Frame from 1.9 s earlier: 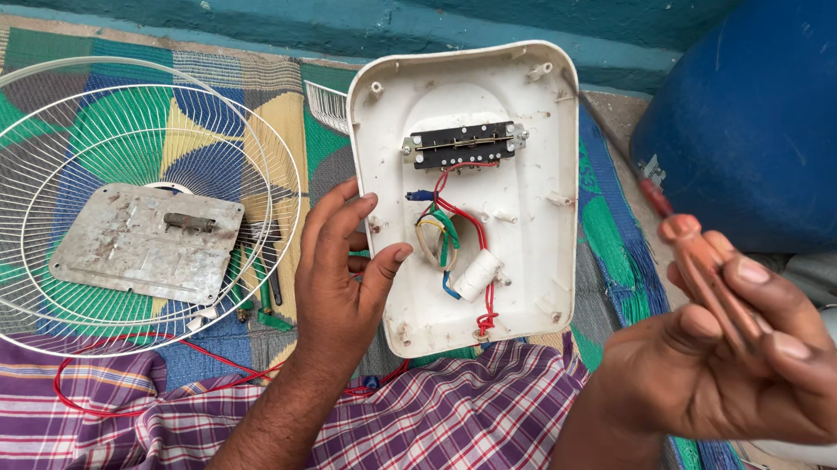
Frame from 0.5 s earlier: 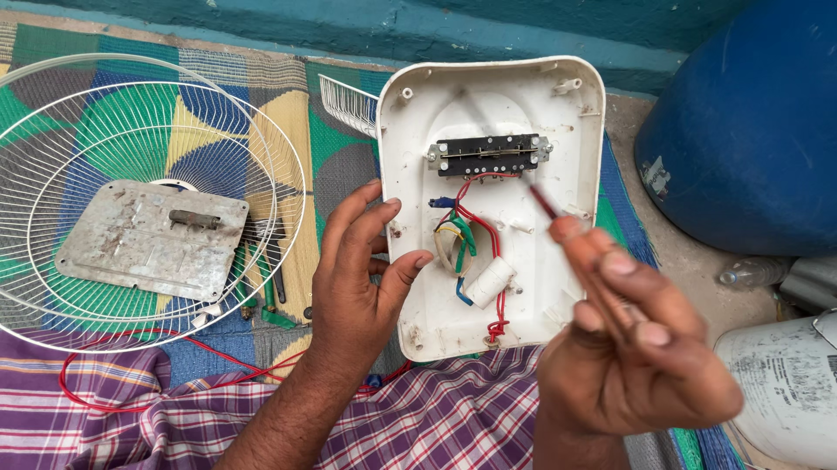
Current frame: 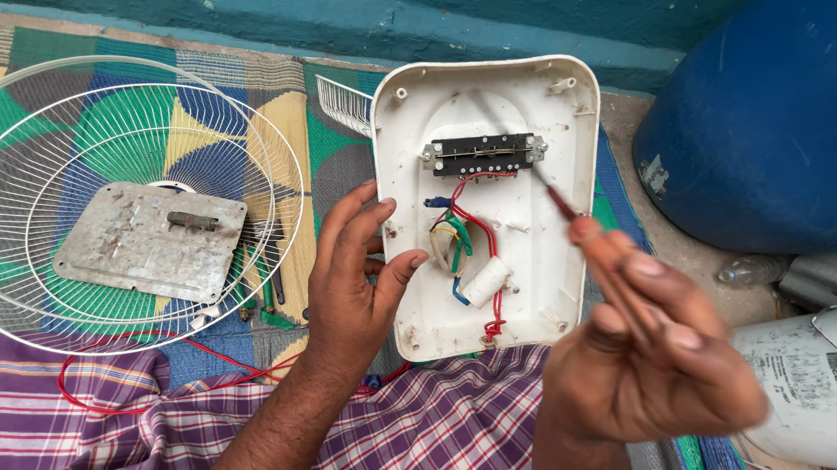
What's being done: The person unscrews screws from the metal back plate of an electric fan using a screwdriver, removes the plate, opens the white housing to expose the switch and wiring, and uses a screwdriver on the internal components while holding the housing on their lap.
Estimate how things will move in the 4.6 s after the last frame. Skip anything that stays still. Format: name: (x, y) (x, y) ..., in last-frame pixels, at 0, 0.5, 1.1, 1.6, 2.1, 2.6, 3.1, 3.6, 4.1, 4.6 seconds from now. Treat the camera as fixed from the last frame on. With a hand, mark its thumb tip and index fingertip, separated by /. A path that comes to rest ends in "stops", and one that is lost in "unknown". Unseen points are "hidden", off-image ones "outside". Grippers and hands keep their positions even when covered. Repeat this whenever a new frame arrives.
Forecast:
white plastic fan base housing: (485, 206) (496, 207) (501, 211) (501, 212) (503, 211) (499, 210) (499, 202) (457, 170) (432, 164) (438, 164)
orange-handled screwdriver: (579, 227) (560, 249) (509, 271) (528, 254) (545, 257) (509, 280) (638, 300) (686, 258) (533, 260) (632, 234)
left hand: (426, 257)/(390, 203) (432, 256)/(397, 202) (432, 254)/(403, 201) (433, 254)/(403, 203) (433, 254)/(403, 203) (429, 253)/(399, 199) (426, 243)/(396, 193) (387, 214)/(351, 165) (366, 208)/(330, 161) (369, 206)/(332, 162)
right hand: (604, 305)/(671, 335) (606, 296)/(656, 295) (540, 356)/(578, 345) (564, 345)/(624, 355) (584, 329)/(652, 352) (545, 356)/(606, 353) (689, 338)/(693, 304) (760, 309)/(812, 307) (557, 349)/(622, 342) (649, 300)/(743, 334)

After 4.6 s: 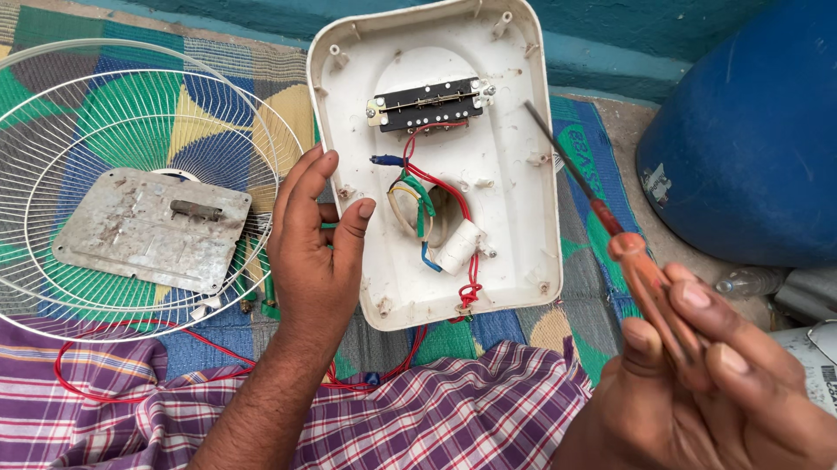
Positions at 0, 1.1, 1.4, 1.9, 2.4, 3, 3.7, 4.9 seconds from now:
white plastic fan base housing: (437, 163) (449, 172) (466, 176) (504, 189) (476, 193) (437, 181) (454, 174) (498, 214)
orange-handled screwdriver: (621, 239) (623, 276) (584, 288) (497, 233) (493, 234) (560, 262) (540, 282) (555, 264)
left hand: (367, 202)/(332, 158) (385, 214)/(350, 165) (403, 222)/(368, 171) (438, 235)/(404, 183) (404, 237)/(377, 192) (389, 271)/(340, 158) (425, 284)/(389, 197) (443, 362)/(423, 224)
right hand: (635, 303)/(723, 339) (642, 332)/(729, 332) (582, 337)/(672, 329) (522, 250)/(514, 231) (508, 264)/(523, 244) (627, 300)/(656, 281) (564, 336)/(584, 300) (565, 267)/(582, 236)

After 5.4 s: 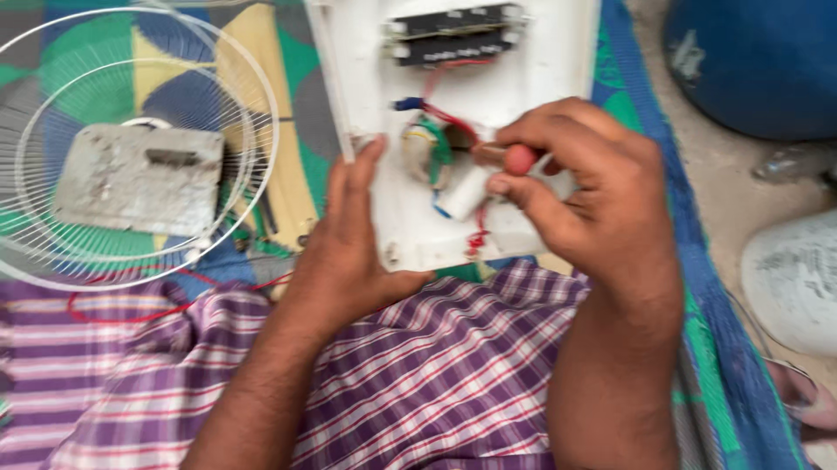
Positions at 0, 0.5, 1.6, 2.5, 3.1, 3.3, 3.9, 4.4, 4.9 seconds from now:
white plastic fan base housing: (458, 104) (465, 102) (441, 90) (429, 78) (434, 76) (443, 79) (446, 80) (450, 84) (418, 64)
orange-handled screwdriver: (489, 154) (476, 145) (472, 149) (466, 128) (460, 124) (459, 126) (463, 127) (553, 166) (663, 198)
left hand: (430, 283)/(375, 135) (434, 282)/(386, 135) (437, 271)/(364, 127) (441, 263)/(357, 119) (443, 265)/(361, 119) (447, 269)/(369, 120) (447, 269)/(373, 123) (446, 266)/(371, 121) (435, 255)/(344, 109)
right hand: (490, 172)/(502, 134) (468, 161)/(475, 133) (483, 169)/(474, 138) (488, 150)/(475, 121) (490, 151)/(462, 121) (481, 146)/(461, 121) (491, 147)/(462, 121) (629, 186)/(647, 157) (829, 291)/(764, 227)

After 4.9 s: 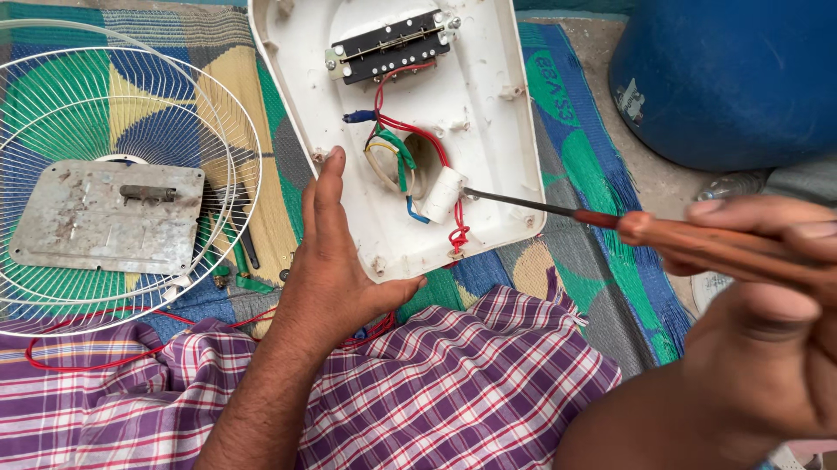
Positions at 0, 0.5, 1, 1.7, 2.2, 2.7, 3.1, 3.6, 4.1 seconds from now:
white plastic fan base housing: (402, 107) (387, 99) (379, 93) (368, 90) (365, 89) (358, 86) (360, 87) (392, 99) (418, 114)
orange-handled screwdriver: (628, 226) (636, 229) (607, 223) (583, 214) (583, 220) (640, 224) (600, 214) (753, 288) hidden
left hand: (421, 286)/(331, 148) (417, 281)/(319, 139) (414, 279)/(310, 138) (406, 272)/(294, 135) (405, 273)/(292, 137) (399, 270)/(283, 134) (401, 270)/(287, 134) (424, 277)/(325, 146) (444, 288)/(354, 162)
right hand: (774, 303)/(714, 249) (771, 296)/(716, 245) (740, 290)/(698, 239) (701, 281)/(678, 236) (691, 286)/(674, 242) (744, 293)/(721, 247) (691, 266)/(681, 242) (793, 266)/(770, 259) (467, 189)/(482, 169)

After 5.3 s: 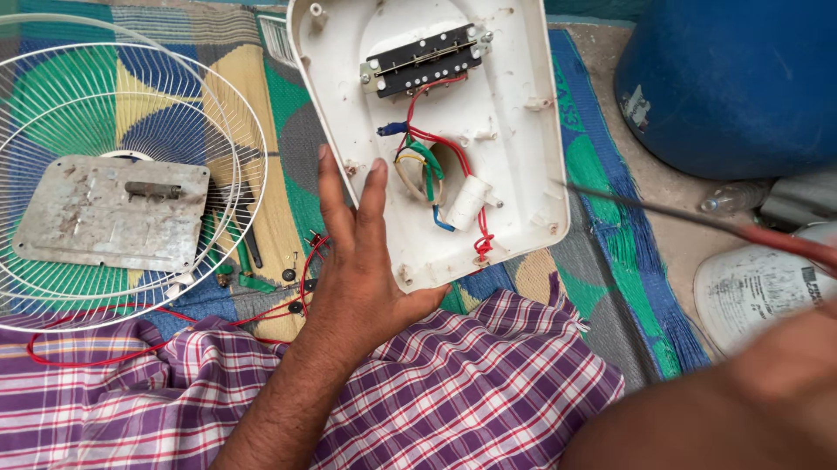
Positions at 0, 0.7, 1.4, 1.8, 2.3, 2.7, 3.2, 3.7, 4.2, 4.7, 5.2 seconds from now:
white plastic fan base housing: (430, 120) (436, 113) (436, 114) (437, 118) (432, 116) (428, 113) (416, 109) (422, 111) (428, 113) (426, 111) (422, 111)
orange-handled screwdriver: (798, 247) (599, 262) (527, 215) (609, 198) (585, 201) (571, 186) (608, 186) (552, 195) (594, 202) (580, 175) (619, 184)
left hand: (449, 284)/(376, 160) (450, 276)/(363, 151) (451, 283)/(366, 152) (450, 281)/(366, 153) (446, 278)/(360, 153) (446, 276)/(358, 153) (437, 280)/(345, 150) stops
right hand: outside (719, 311)/(711, 272) (697, 316)/(680, 270) (745, 296)/(750, 251) (740, 274)/(758, 233) (722, 249)/(752, 211) (729, 248)/(776, 216) (686, 254)/(742, 230) (672, 250)/(738, 233) (698, 245)/(767, 225) (722, 248)/(793, 227)

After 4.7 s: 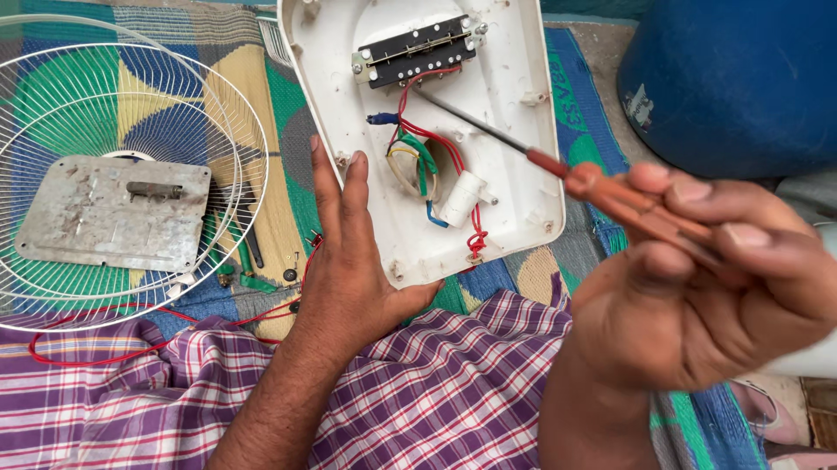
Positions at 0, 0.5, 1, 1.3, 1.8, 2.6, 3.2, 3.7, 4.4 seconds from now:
orange-handled screwdriver: (577, 178) (617, 186) (614, 172) (612, 173) (583, 183) (637, 154) (654, 129) (589, 103) (575, 109)
right hand: (696, 250)/(767, 229) (721, 253)/(793, 231) (725, 246)/(800, 228) (720, 247)/(792, 245) (656, 275)/(737, 276) (697, 227)/(775, 237) (686, 223)/(773, 233) (600, 182)/(661, 193) (589, 192)/(648, 201)

